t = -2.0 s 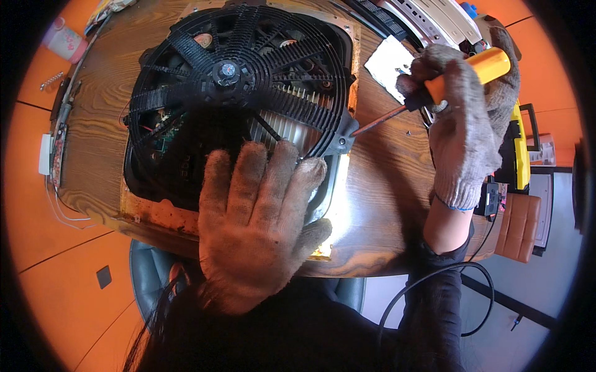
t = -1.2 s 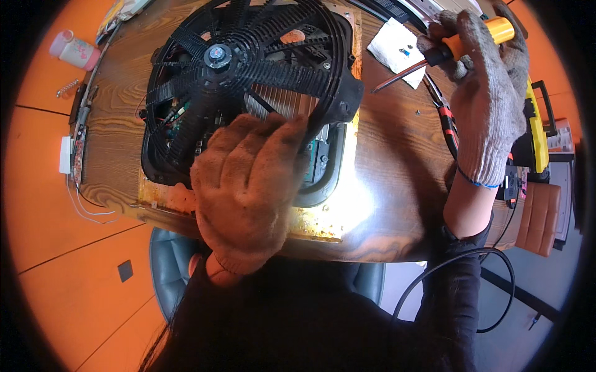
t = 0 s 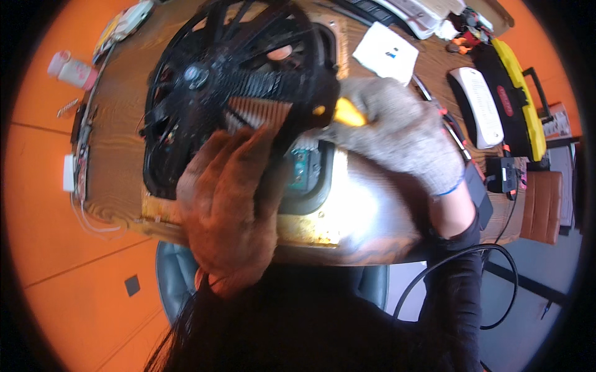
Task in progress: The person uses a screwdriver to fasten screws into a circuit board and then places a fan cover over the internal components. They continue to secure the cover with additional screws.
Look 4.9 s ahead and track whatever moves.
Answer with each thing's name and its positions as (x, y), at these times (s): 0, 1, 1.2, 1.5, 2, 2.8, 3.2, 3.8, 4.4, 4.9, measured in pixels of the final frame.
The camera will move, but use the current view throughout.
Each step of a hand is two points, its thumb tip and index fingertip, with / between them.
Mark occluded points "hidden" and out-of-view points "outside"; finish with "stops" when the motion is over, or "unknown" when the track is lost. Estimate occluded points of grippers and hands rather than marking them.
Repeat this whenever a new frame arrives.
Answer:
round black fan cover: (223, 86) (222, 86) (220, 90) (220, 91) (222, 89) (224, 85) (221, 86) (212, 94) stops
yellow-handled screwdriver: (359, 117) (319, 145) (322, 141) (348, 130) (326, 143) (333, 152) (350, 133) (352, 134) (356, 140) (366, 132)
left hand: (281, 163)/(273, 122) (240, 184)/(229, 145) (244, 181)/(224, 152) (229, 175)/(216, 148) (240, 186)/(232, 151) (272, 186)/(266, 148) (276, 187)/(267, 152) (274, 177)/(261, 150) (279, 183)/(274, 150) (294, 181)/(282, 148)
right hand: (321, 140)/(320, 109) (314, 148)/(300, 134) (304, 145)/(296, 126) (321, 144)/(308, 128) (329, 135)/(314, 124) (335, 138)/(326, 121) (338, 142)/(322, 120) (350, 147)/(335, 120) (366, 148)/(356, 115) (371, 144)/(355, 110)

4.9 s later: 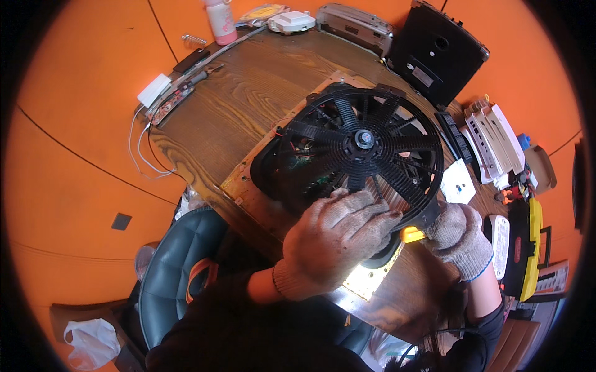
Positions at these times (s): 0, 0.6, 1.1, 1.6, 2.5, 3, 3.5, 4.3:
round black fan cover: (361, 153) (362, 155) (360, 155) (356, 156) (351, 162) (352, 161) (340, 162) (350, 139)
yellow-handled screwdriver: (421, 232) (443, 230) (478, 180) (480, 201) (480, 225) (478, 200) (487, 210) (443, 190)
left hand: (377, 241)/(388, 216) (374, 238)/(388, 215) (365, 231)/(388, 212) (376, 224)/(387, 209) (383, 234)/(388, 213) (379, 246)/(383, 218) (363, 253)/(365, 223) (370, 213)/(382, 191)
right hand: (420, 243)/(422, 215) (442, 227)/(438, 205) (467, 190)/(468, 178) (469, 206)/(479, 184) (461, 228)/(474, 197) (491, 196)/(490, 185) (483, 198)/(498, 190) (445, 194)/(447, 187)

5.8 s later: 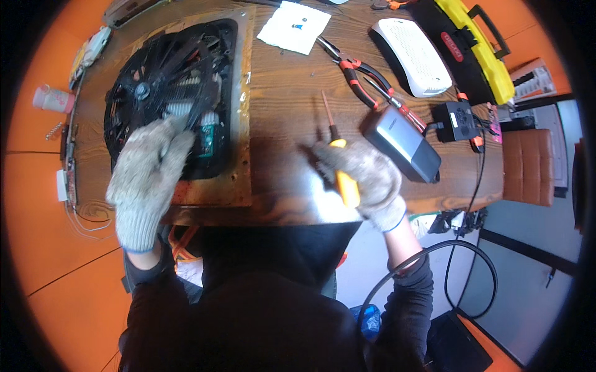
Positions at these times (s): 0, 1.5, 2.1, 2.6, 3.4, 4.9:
yellow-handled screwdriver: (339, 153) (428, 208) (283, 102) (297, 87) hidden hidden
yellow and black toolbox: (466, 48) (466, 48) (466, 48) (456, 56) (449, 68) (449, 68)
left hand: (176, 137)/(171, 116) (434, 183)/(432, 172) (297, 96)/(273, 92) (338, 37)/(329, 28) (325, 43)/(317, 37) (327, 46)/(311, 42)
right hand: (328, 176)/(316, 147) (434, 234)/(433, 216) (508, 248)/(505, 246) (449, 21)/(440, 9) (450, 22)/(450, 21) outside

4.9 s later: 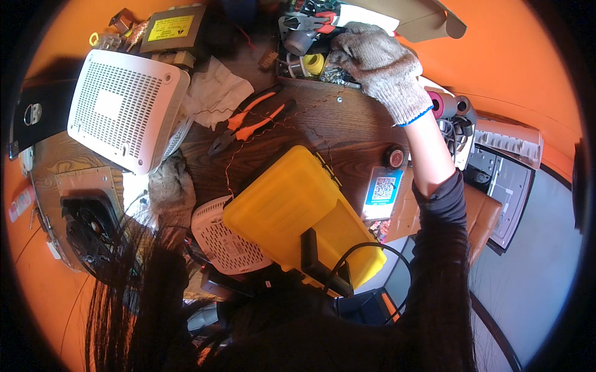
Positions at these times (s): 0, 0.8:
small clear plastic bag of screws: (335, 71) (341, 58)
right hand: (345, 55)/(338, 47) (343, 41)/(345, 35)

